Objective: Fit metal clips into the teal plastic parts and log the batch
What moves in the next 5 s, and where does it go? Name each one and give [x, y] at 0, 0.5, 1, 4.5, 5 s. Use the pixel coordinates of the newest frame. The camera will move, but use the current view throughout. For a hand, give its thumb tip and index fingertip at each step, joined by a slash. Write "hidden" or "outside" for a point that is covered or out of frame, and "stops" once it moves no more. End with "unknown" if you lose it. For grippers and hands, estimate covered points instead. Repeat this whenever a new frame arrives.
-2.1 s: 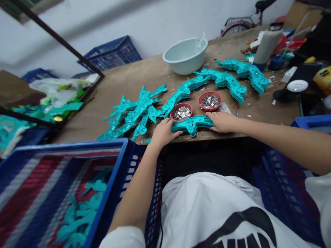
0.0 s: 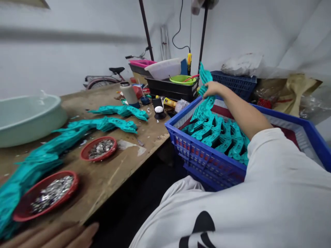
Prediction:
stack of teal plastic parts: [36, 162] [36, 162] [36, 162] [36, 162] [25, 169]

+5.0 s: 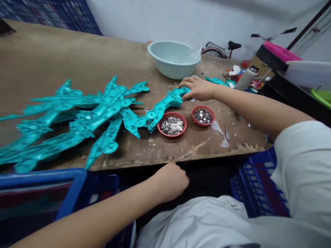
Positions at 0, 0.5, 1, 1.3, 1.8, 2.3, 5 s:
stack of teal plastic parts: [175, 99] [170, 101] [174, 98] [178, 94] [175, 99] [184, 86] [321, 206]
left hand: [180, 188]/[178, 188] [187, 188]/[187, 189] [183, 183]/[184, 184] [181, 184]/[184, 185] [181, 183]/[184, 184] [182, 177]/[183, 176] unknown
right hand: [190, 101]/[181, 100] [176, 103]/[172, 110] [182, 101]/[179, 105] [188, 97]/[181, 99] [182, 101]/[177, 106] [190, 91]/[185, 94] [307, 190]/[317, 187]

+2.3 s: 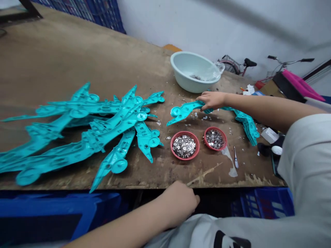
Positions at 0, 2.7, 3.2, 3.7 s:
stack of teal plastic parts: [203, 105] outside hidden hidden
right hand: [207, 110]/[200, 111] [312, 237]/[322, 235] unknown

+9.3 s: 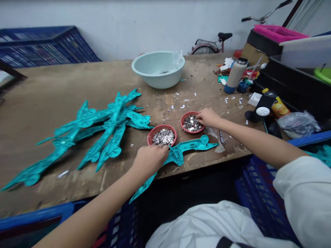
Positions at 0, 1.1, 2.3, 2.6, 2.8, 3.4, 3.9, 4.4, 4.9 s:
teal plastic part: [175, 153] [175, 153] [182, 156] [183, 157] [182, 159] [184, 163] [188, 154] [187, 158] [178, 163]
left hand: [167, 152]/[163, 155] [179, 156]/[178, 151] [179, 165]/[184, 168] [179, 165]/[185, 167] [181, 159]/[188, 160] [190, 156]/[183, 143] [181, 173]/[190, 168] [179, 172]/[188, 175] [165, 143]/[169, 142]
right hand: [198, 121]/[195, 120] [203, 130]/[198, 131] [198, 145]/[194, 146] [198, 144]/[194, 145] [196, 146]/[193, 147] [186, 156]/[182, 153] [196, 146]/[193, 148] [194, 153]/[193, 156] [201, 165]/[191, 154]

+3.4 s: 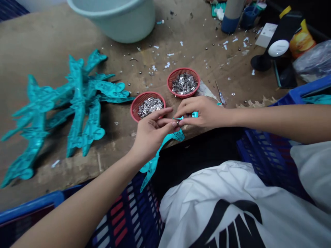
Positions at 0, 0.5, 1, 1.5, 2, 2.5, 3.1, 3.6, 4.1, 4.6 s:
teal plastic part: [176, 131] [182, 122] [182, 126] [173, 133] [171, 135] [174, 131] [183, 127] stops
small screwdriver: [220, 94] [220, 94] [220, 94] [220, 94] [221, 95] [197, 111] [198, 105] [199, 100] [191, 113] [191, 120]
left hand: [182, 122]/[172, 109] [178, 142]/[188, 136] [175, 141]/[186, 143] [152, 114]/[158, 112] [155, 113]/[160, 110] [178, 133]/[180, 115] [180, 135]/[188, 124] stops
right hand: [178, 122]/[172, 120] [190, 110]/[187, 114] [189, 120]/[189, 123] [198, 131]/[186, 121] [210, 90]/[217, 88] [201, 107]/[196, 108] [199, 122]/[200, 125] [193, 108]/[192, 109] [190, 118]/[189, 120] [191, 121]/[189, 122]

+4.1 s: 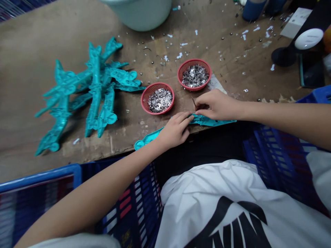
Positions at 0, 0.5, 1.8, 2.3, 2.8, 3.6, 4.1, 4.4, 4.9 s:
teal plastic part: [187, 122] [188, 122] [235, 37] stops
teal plastic part: hidden hidden hidden [172, 74] [179, 118] [184, 122] stops
small screwdriver: [198, 106] [197, 114] [199, 97] stops
right hand: [197, 112]/[196, 114] [198, 115]/[196, 116] [211, 65]/[212, 51] [197, 111]/[174, 80] [209, 112]/[211, 112] [199, 74]/[199, 75] [205, 65]/[201, 65] [204, 104]/[203, 103] [207, 112]/[204, 114]

